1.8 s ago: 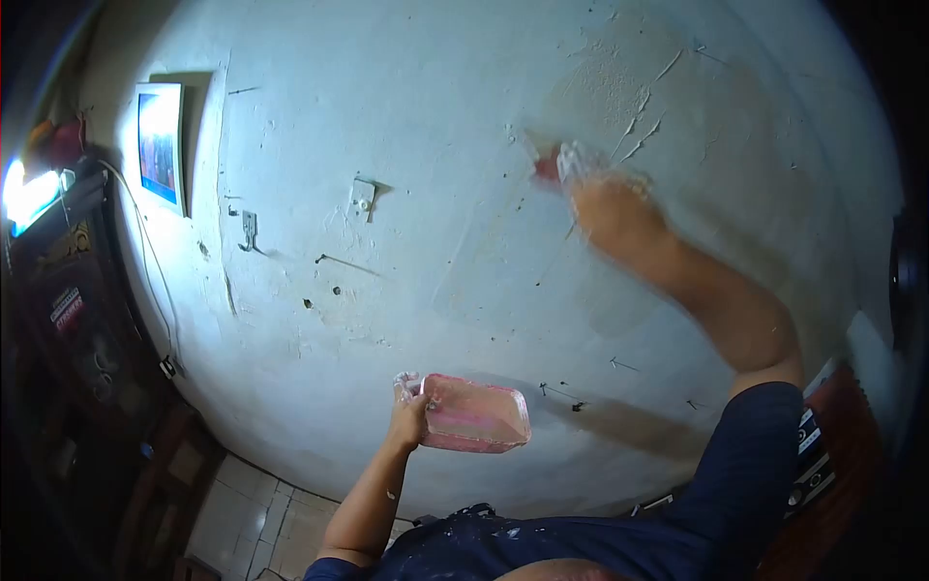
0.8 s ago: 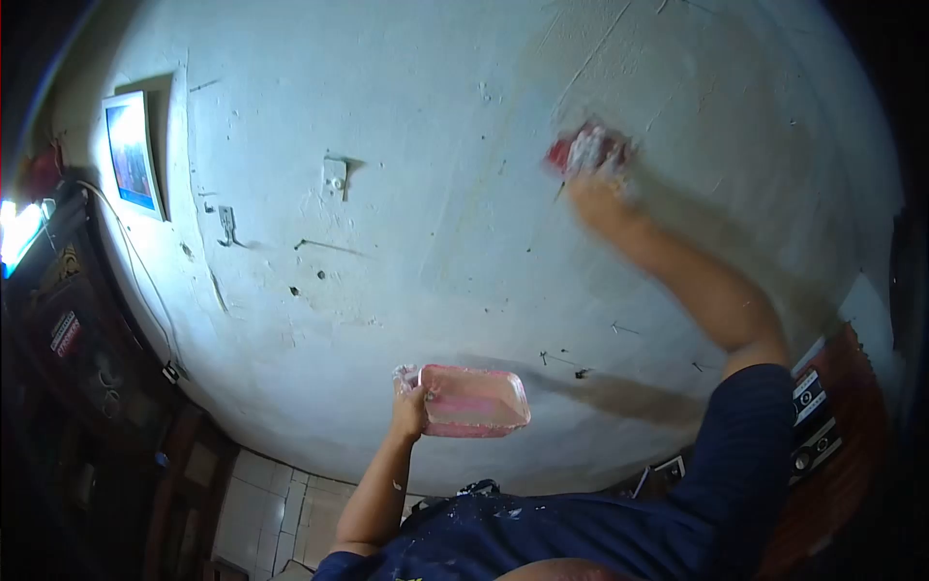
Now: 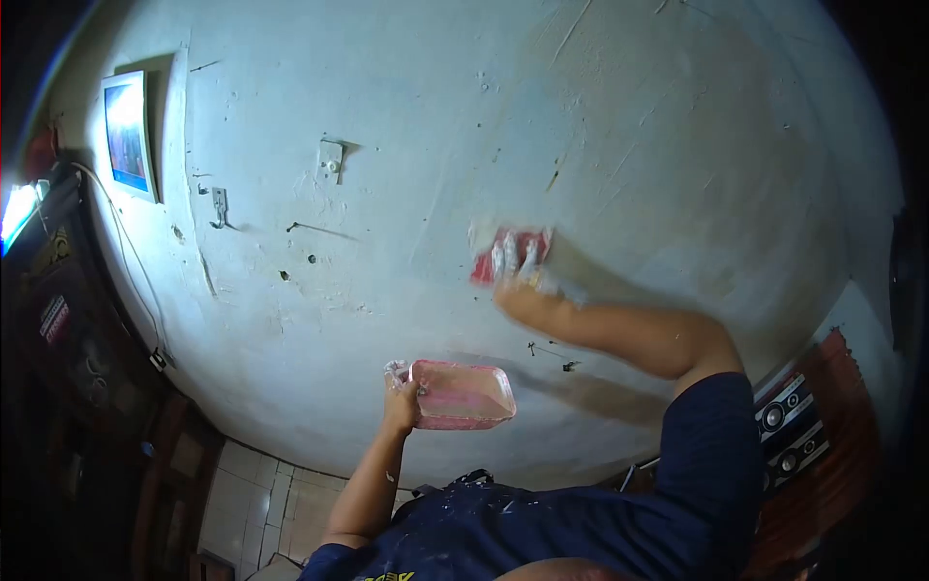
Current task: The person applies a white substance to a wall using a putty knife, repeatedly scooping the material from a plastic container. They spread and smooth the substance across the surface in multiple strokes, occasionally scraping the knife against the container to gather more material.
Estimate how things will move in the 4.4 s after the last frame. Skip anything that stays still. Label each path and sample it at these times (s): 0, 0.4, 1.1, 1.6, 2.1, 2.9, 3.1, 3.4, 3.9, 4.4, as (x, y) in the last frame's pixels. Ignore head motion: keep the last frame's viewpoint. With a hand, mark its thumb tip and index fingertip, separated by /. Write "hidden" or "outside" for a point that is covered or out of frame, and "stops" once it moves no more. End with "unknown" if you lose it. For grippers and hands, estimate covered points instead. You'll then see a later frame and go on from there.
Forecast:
red plastic putty knife: (508, 250) (592, 5) (578, 2) (505, 233) (639, 52) (610, 147) (514, 290) (515, 334) (485, 421) (539, 384)
pink plastic container: (462, 395) (454, 376) (448, 383) (461, 388) (461, 392) (471, 401) (468, 402) (470, 385) (469, 388) (460, 393)
left hand: (418, 381)/(409, 367) (410, 364)/(400, 352) (410, 376)/(402, 364) (416, 373)/(407, 361) (419, 380)/(410, 365) (431, 388)/(423, 371) (429, 393)/(429, 380) (429, 376)/(426, 363) (426, 381)/(410, 352) (419, 393)/(404, 365)
right hand: (524, 279)/(505, 249) (621, 48)/(621, 29) (613, 53)/(612, 37) (536, 245)/(518, 212) (635, 96)/(635, 68) (613, 185)/(610, 153) (532, 313)/(526, 282) (541, 341)/(538, 348) (535, 433)/(513, 417) (558, 394)/(552, 386)

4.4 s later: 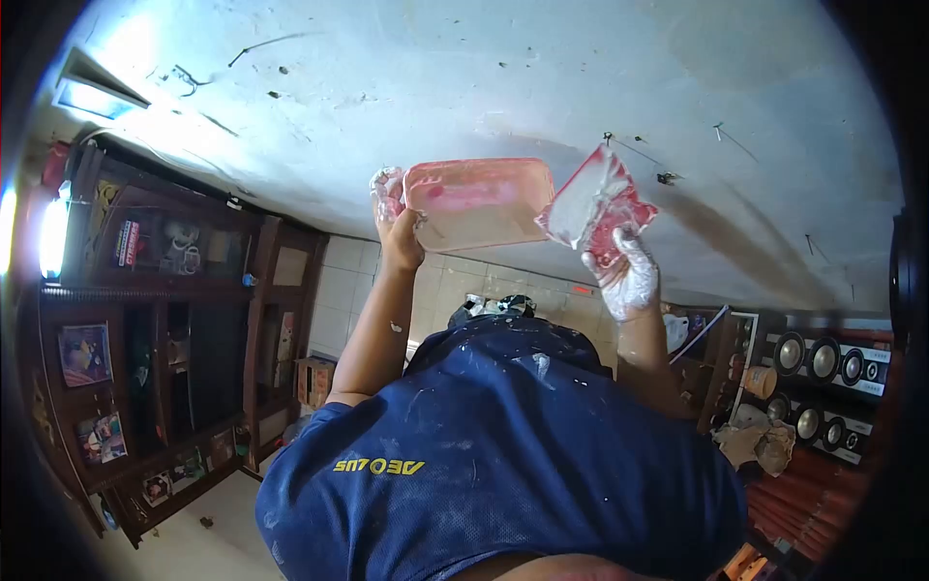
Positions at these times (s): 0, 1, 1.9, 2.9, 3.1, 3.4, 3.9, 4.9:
red plastic putty knife: (598, 208) (593, 220) (600, 212) (611, 209) (612, 222) (623, 232) (604, 249) (696, 190)
pink plastic container: (479, 205) (565, 226) (586, 216) (597, 212) (595, 222) (588, 225) (592, 226) (623, 179)
left hand: (415, 208)/(400, 169) (517, 218)/(516, 170) (539, 201)/(545, 155) (548, 204)/(548, 159) (540, 207)/(543, 159) (527, 215)/(529, 165) (539, 220)/(531, 168) (549, 161)/(560, 130)
right hand: (623, 233)/(617, 216) (614, 234)/(617, 227) (621, 225)/(624, 215) (636, 229)/(637, 223) (641, 232)/(648, 229) (649, 245)/(654, 237) (624, 260)/(629, 255) (712, 248)/(715, 226)

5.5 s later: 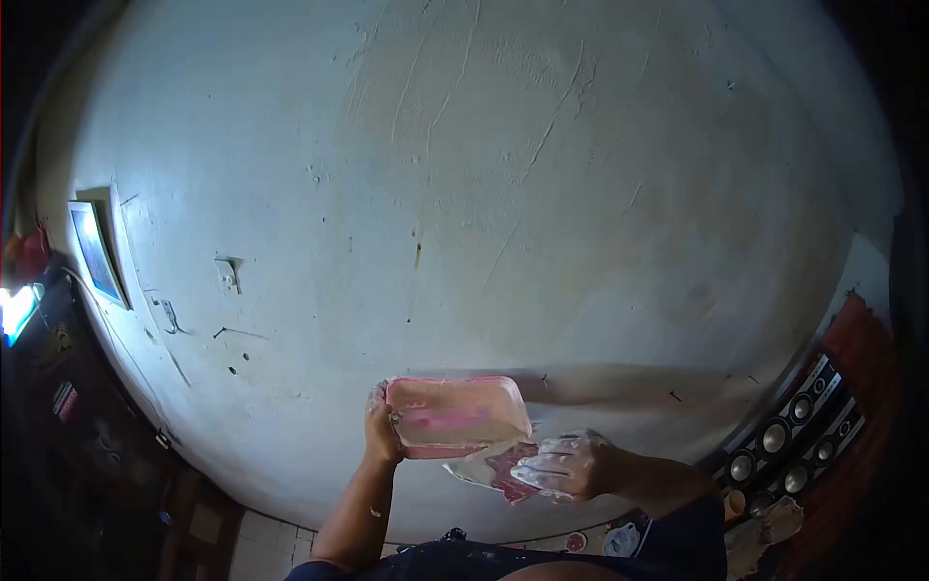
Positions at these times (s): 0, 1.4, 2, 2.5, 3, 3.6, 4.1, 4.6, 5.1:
red plastic putty knife: (496, 469) (509, 240) (550, 101) (350, 230) (353, 111) (611, 12) (484, 318) (430, 382) (381, 325)
pink plastic container: (457, 415) (417, 424) (418, 431) (394, 444) (396, 466) (402, 473) (416, 480) (397, 440) (382, 461)
left hand: (389, 401)/(403, 385) (355, 411)/(365, 393) (357, 414)/(366, 394) (342, 442)/(341, 420) (350, 461)/(353, 442) (353, 462)/(362, 450) (373, 467)/(383, 458) (346, 432)/(350, 407) (338, 457)/(338, 432)
right hand: (546, 485)/(523, 470) (527, 270)/(517, 233) (588, 102)/(581, 97) (356, 279)/(337, 247) (363, 183)/(361, 153) (634, 88)/(639, 71) (495, 344)/(492, 305) (465, 385)/(459, 373) (391, 357)/(380, 324)

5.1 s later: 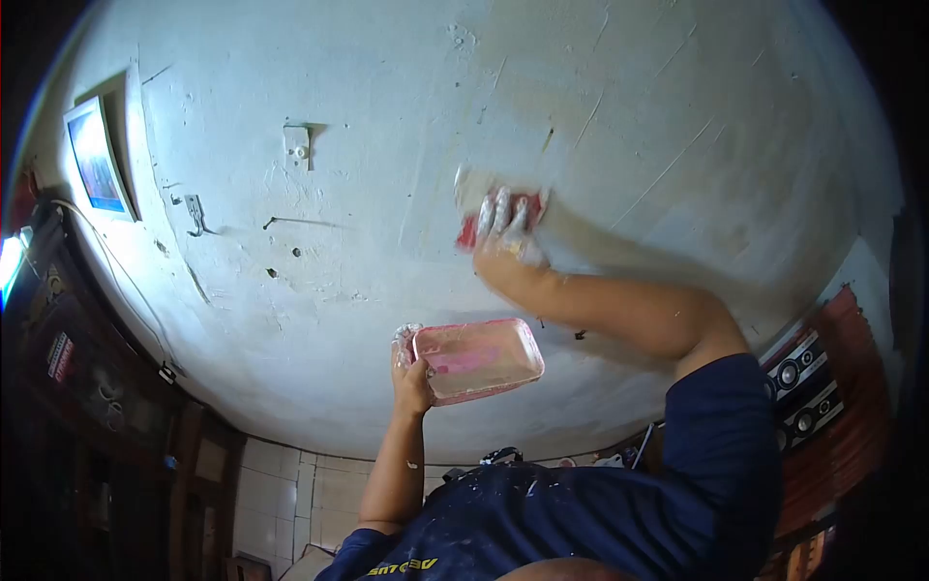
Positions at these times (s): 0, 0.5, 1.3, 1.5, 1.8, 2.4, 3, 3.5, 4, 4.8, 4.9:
red plastic putty knife: (496, 206) (540, 181) (769, 49) (688, 142) (553, 308) (472, 378) (792, 96) (681, 207) (637, 290) (789, 28) (788, 14)
pink plastic container: (476, 362) (472, 369) (491, 376) (489, 379) (488, 367) (458, 339) (466, 359) (498, 373) (534, 337) (518, 335) (522, 343)
left hand: (425, 362)/(422, 332) (422, 363)/(424, 343) (447, 366)/(453, 352) (451, 371)/(451, 353) (443, 359)/(440, 336) (401, 338)/(404, 313) (407, 355)/(410, 327) (450, 360)/(449, 333) (483, 322)/(494, 297) (457, 324)/(465, 296) (465, 333)/(474, 305)
right hand: (503, 241)/(496, 205) (534, 222)/(527, 185) (773, 73)/(774, 66) (683, 178)/(690, 154) (575, 320)/(569, 312) (533, 391)/(499, 367) (786, 129)/(796, 118) (682, 236)/(687, 210) (652, 316)/(643, 313) (796, 73)/(798, 65) (789, 40)/(790, 34)

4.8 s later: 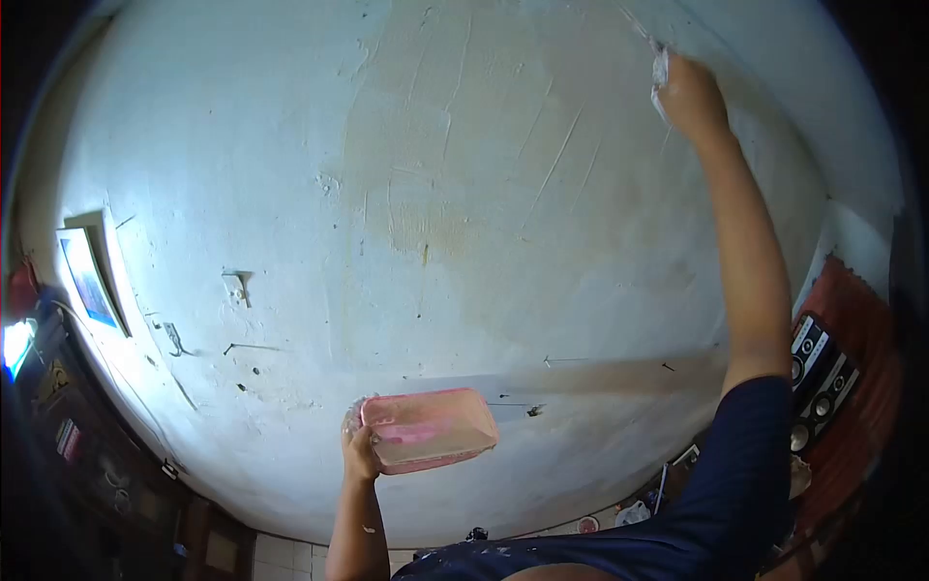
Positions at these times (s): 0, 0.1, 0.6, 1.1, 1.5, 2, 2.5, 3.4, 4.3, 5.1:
red plastic putty knife: (644, 32) (647, 15) (480, 352) (414, 471) (472, 429) (470, 449) (457, 479) (455, 482) (473, 341) (372, 359)
pink plastic container: (428, 430) (433, 436) (427, 447) (403, 436) (399, 458) (420, 466) (442, 473) (447, 472) (428, 432) (410, 463)
left hand: (371, 426)/(378, 401) (378, 433)/(387, 409) (379, 443)/(383, 417) (358, 435)/(366, 417) (357, 470)/(356, 437) (383, 477)/(383, 442) (409, 462)/(410, 444) (423, 463)/(420, 446) (376, 431)/(386, 418) (375, 463)/(373, 446)
right hand: (664, 82)/(666, 70) (656, 45)/(657, 37) (517, 367)/(510, 343) (462, 486)/(436, 467) (497, 447)/(490, 437) (493, 446)/(484, 427) (471, 470)/(468, 464) (461, 471)/(458, 471) (504, 325)/(498, 307) (406, 376)/(394, 362)

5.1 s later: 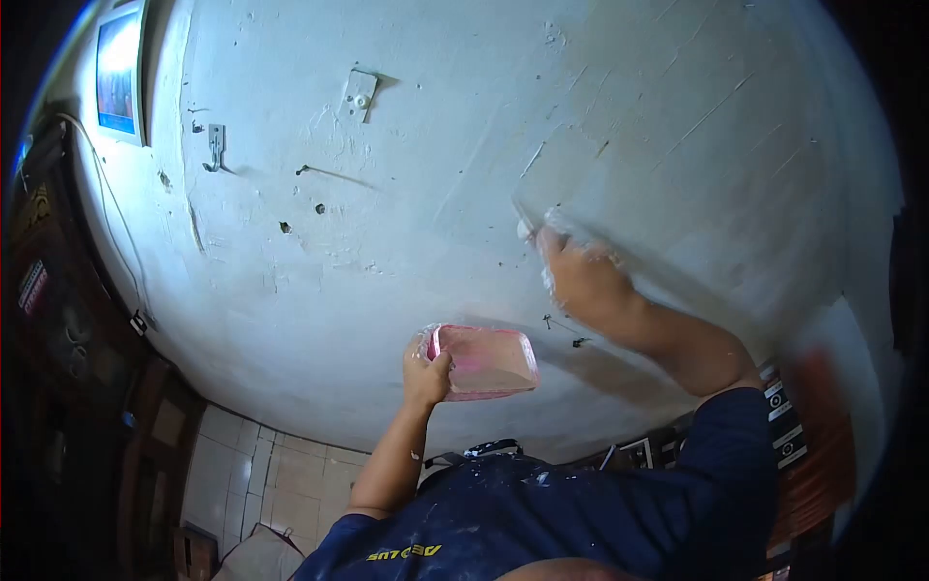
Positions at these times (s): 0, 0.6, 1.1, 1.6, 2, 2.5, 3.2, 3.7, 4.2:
red plastic putty knife: (531, 227) (564, 175) (567, 183) (592, 222) (559, 215) (542, 233) (604, 149) (548, 220) (639, 131)
pink plastic container: (483, 362) (501, 345) (497, 331) (499, 332) (495, 346) (491, 355) (487, 370) (485, 378) (494, 380)
left hand: (444, 354)/(441, 333) (461, 336)/(458, 321) (462, 321)/(461, 305) (460, 323)/(461, 305) (455, 337)/(460, 318) (449, 347)/(453, 329) (445, 360)/(450, 339) (445, 366)/(448, 346) (452, 371)/(455, 349)
right hand: (564, 258)/(561, 238) (559, 204)/(558, 194) (573, 216)/(575, 191) (613, 230)/(618, 229) (586, 211)/(594, 200) (582, 229)/(584, 215) (605, 191)/(603, 177) (580, 239)/(585, 228) (660, 143)/(667, 128)

